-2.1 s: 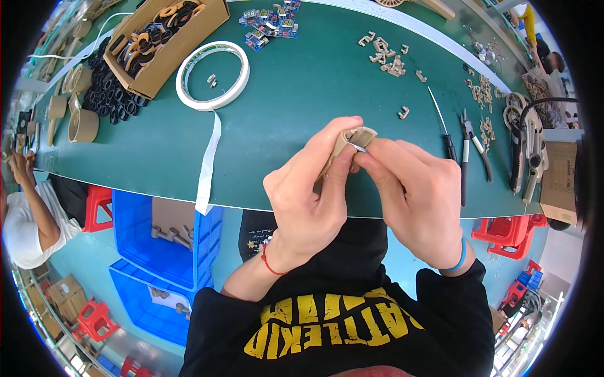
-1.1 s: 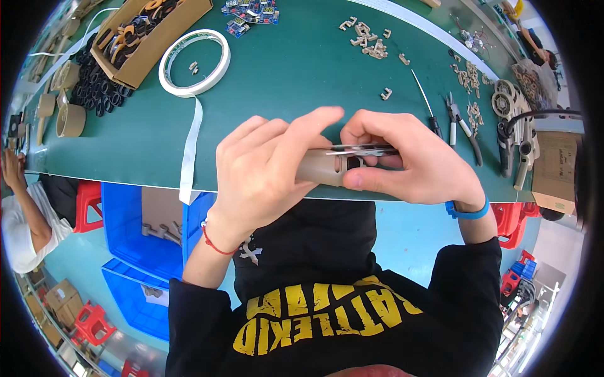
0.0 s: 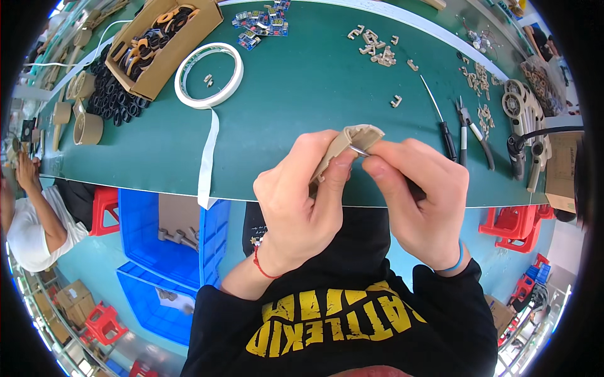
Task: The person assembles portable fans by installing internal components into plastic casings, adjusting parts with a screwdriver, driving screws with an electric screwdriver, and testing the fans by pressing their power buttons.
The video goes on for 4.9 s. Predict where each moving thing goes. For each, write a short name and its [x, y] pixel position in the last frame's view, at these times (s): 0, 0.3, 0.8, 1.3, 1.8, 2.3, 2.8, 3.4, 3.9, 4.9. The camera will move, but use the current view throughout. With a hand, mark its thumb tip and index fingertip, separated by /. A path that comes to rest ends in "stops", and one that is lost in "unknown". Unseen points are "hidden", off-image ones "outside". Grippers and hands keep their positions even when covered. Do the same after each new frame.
beige handle cover with oval opening: [342, 149] [340, 144] [319, 169] [311, 180] [253, 198] [53, 136] hidden hidden hidden hidden
metal tweezers: [364, 154] [361, 145] [366, 144] [330, 163] [332, 91] [266, 130] [264, 129] [264, 149] [264, 174] [333, 156]
small black oval display lens: [353, 136] [352, 143] [352, 154] hidden hidden hidden hidden [236, 166] [149, 144] [148, 141]
left hand: [347, 152]/[342, 141] [338, 145]/[336, 136] [300, 156]/[316, 137] [316, 172]/[317, 159] [280, 183]/[283, 174] [72, 130]/[84, 133] [50, 112]/[41, 99] [231, 181]/[228, 156] [153, 150]/[149, 143] [65, 113]/[50, 108]
right hand: [369, 167]/[368, 154] [363, 157]/[361, 150] [349, 170]/[351, 142] [338, 189]/[351, 168] [330, 107]/[350, 97] [301, 127]/[301, 116] [298, 126]/[298, 115] [263, 169]/[258, 158] [329, 158]/[311, 135] [369, 156]/[352, 135]

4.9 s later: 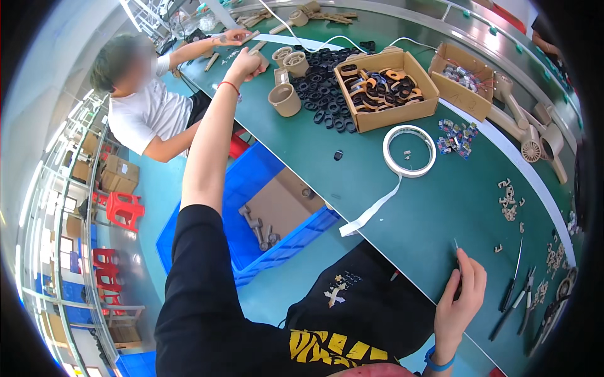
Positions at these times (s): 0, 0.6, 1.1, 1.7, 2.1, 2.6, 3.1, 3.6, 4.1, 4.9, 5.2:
metal tweezers: [459, 256] [459, 247] [461, 237] [456, 218] stops
beige portable fan: hidden hidden [556, 140] [556, 140] hidden [474, 242] [449, 221] [453, 233] [454, 231] [458, 226] [453, 225]
beige handle cover with display and red button: hidden hidden hidden hidden [553, 98] [455, 278] [429, 250] [429, 257] [433, 256] [440, 250] [438, 249]
left hand: [259, 65]/[244, 48] [431, 257]/[454, 245] [437, 242]/[449, 235] [453, 245]/[465, 234] [457, 237]/[467, 208] [465, 252]/[478, 244] [457, 237]/[458, 236] [454, 256]/[455, 254] [457, 255]/[457, 250] [460, 251]/[460, 231] [460, 249]/[460, 234]
right hand: [460, 273]/[461, 253] [458, 284]/[461, 255] [447, 275]/[461, 242] [552, 152]/[564, 120] unknown

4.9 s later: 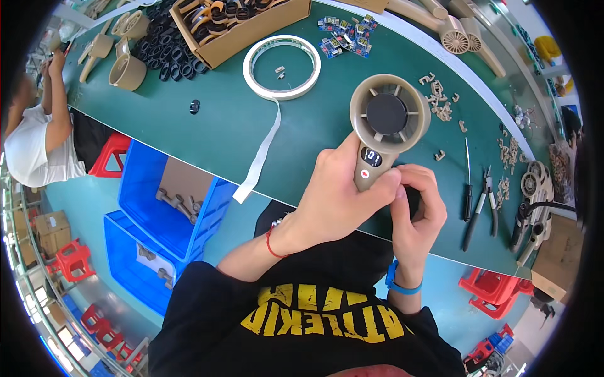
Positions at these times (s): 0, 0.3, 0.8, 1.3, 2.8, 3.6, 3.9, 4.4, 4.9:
beige portable fan: [379, 141] [372, 142] [291, 237] [301, 270] [341, 267] [343, 263] [344, 265] [348, 258] [355, 241]
black electric screwdriver: [522, 224] [522, 224] [522, 224] [522, 224] [521, 269] [462, 274] [464, 277] [471, 265] [498, 225]
beige handle cover with display and red button: [364, 179] [360, 179] [353, 263] [309, 280] [343, 274] [357, 271] [358, 274] [360, 265] [372, 226]
left hand: [392, 176]/[384, 148] [391, 174]/[385, 153] [315, 310]/[343, 281] [326, 300]/[340, 270] [369, 309]/[374, 277] [374, 295]/[366, 270] [377, 292]/[368, 266] [383, 283]/[373, 259] [416, 190]/[408, 177]
right hand: [391, 189]/[393, 179] [395, 186]/[398, 177] [374, 273]/[392, 233] [366, 221]/[380, 178] unknown

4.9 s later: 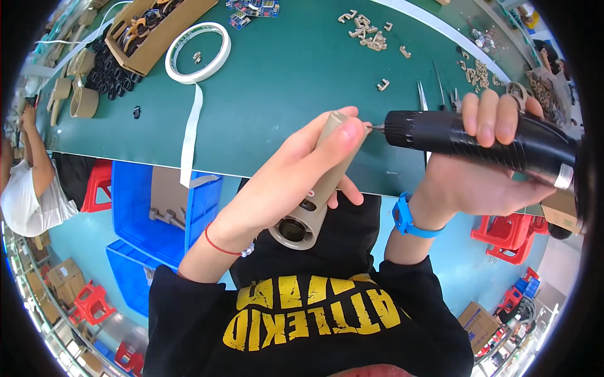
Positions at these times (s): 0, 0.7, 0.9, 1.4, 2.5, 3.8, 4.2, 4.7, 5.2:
beige portable fan: [313, 198] [321, 206] [321, 206] [314, 200] [305, 150] [311, 160] [311, 163] [316, 162] [318, 161]
black electric screwdriver: [477, 139] [473, 185] [472, 189] [483, 141] [505, 145] stops
beige handle cover with display and red button: [321, 174] [328, 209] [329, 207] [322, 176] [354, 155] [355, 174] [357, 177] [421, 149] [401, 143]
left hand: [349, 116]/[355, 117] [360, 230]/[360, 198] [358, 231]/[358, 200] [354, 122]/[364, 127] [381, 154]/[356, 137] [291, 167]/[315, 138] [291, 169]/[318, 140] [297, 173]/[318, 136] [300, 179]/[320, 137]
right hand: [554, 190]/[536, 114] [567, 161]/[558, 158] [568, 161]/[557, 154] [557, 178]/[540, 113] [379, 169]/[393, 111] [331, 200]/[347, 159] [336, 199]/[349, 157] [394, 171]/[412, 133] [414, 138]/[428, 120]

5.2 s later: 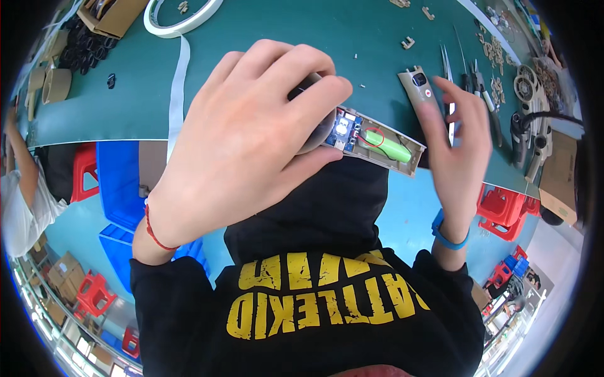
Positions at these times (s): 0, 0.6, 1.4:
beige portable fan: [332, 127] [345, 130] [332, 124]
black electric screwdriver: [518, 139] [527, 114] [511, 117]
left hand: [308, 149]/[337, 98] [316, 139]/[341, 104] [316, 131]/[335, 101]
right hand: [435, 105]/[450, 88] [525, 109]/[538, 103] unknown

